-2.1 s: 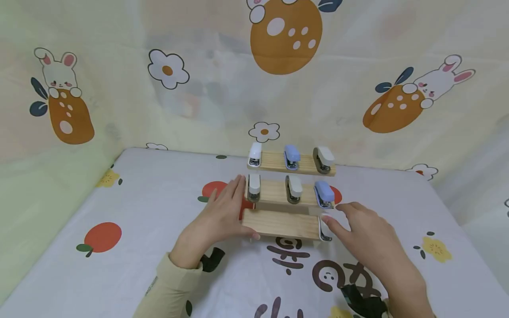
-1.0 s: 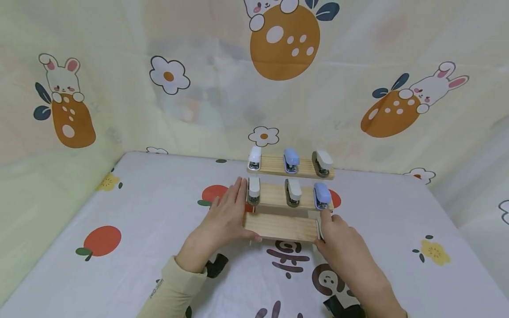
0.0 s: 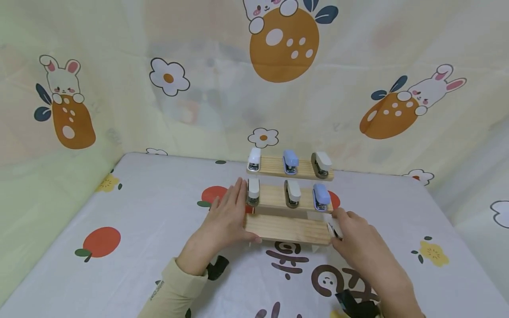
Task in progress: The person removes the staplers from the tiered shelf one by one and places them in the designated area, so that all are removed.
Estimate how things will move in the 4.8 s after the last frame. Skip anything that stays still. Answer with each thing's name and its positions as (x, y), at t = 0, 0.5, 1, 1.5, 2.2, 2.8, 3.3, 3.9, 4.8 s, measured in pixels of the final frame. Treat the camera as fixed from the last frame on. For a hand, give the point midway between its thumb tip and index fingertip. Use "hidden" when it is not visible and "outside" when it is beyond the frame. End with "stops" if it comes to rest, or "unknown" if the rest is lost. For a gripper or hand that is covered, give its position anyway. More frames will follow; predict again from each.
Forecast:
white mini stapler: (335, 228) (347, 216) (347, 208) (344, 213) (340, 217) (339, 220) (342, 224) stops
right hand: (339, 226) (348, 214) (347, 207) (347, 213) (345, 218) (346, 222) (347, 201) (324, 194) (321, 200)

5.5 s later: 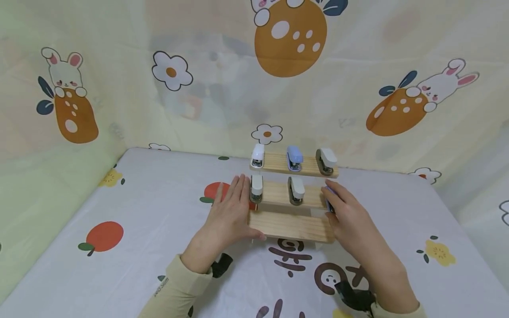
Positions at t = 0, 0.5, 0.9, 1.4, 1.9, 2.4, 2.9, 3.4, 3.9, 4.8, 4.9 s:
blue mini stapler: (329, 199) (339, 199) (356, 204) (364, 209) (368, 217) (369, 222) (370, 224) (370, 227) stops
right hand: (332, 199) (340, 198) (354, 201) (362, 206) (365, 214) (366, 220) (368, 223) (369, 226) (367, 226) (373, 209) (374, 206)

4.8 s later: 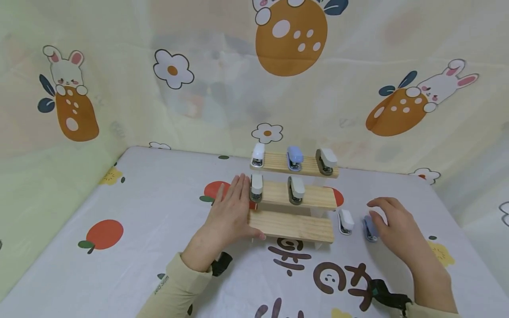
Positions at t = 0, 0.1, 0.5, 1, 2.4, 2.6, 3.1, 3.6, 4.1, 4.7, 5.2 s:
gray and olive mini stapler: (296, 190) (296, 190) (296, 190) (296, 190) (293, 192) (292, 193) (292, 194) (295, 195) (308, 196) (328, 199) (347, 199)
right hand: (372, 209) (374, 205) (363, 193) (316, 191) (295, 195) (295, 194) (297, 194) (300, 194) (310, 192) (329, 194) (346, 196)

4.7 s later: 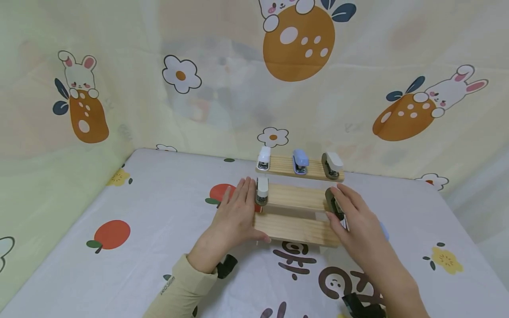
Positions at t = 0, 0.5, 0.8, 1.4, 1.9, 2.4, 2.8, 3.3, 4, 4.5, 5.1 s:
gray and olive mini stapler: (334, 203) (352, 204) (369, 206) (388, 210) (400, 216) (405, 223) (406, 228) (408, 233) (409, 236) stops
right hand: (335, 199) (352, 201) (369, 203) (386, 207) (396, 211) (399, 220) (402, 225) (406, 229) (407, 232) (405, 233) (409, 218)

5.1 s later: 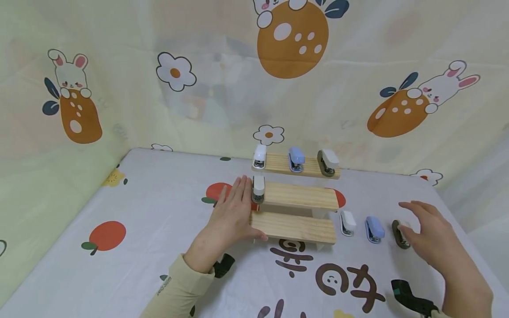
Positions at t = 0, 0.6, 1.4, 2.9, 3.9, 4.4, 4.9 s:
right hand: (404, 214) (372, 202) (316, 193) (266, 190) stops

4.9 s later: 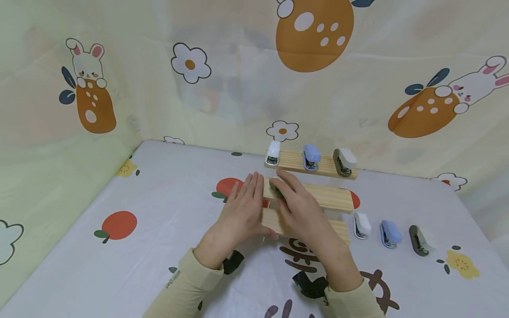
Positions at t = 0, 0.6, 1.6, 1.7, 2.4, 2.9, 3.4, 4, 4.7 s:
gray and olive mini stapler: (276, 189) (290, 191) (333, 201) (337, 203) (368, 216) (379, 226) (378, 238) (371, 248) (368, 257)
right hand: (281, 190) (293, 188) (332, 198) (336, 199) (365, 211) (375, 221) (374, 233) (367, 243) (363, 252)

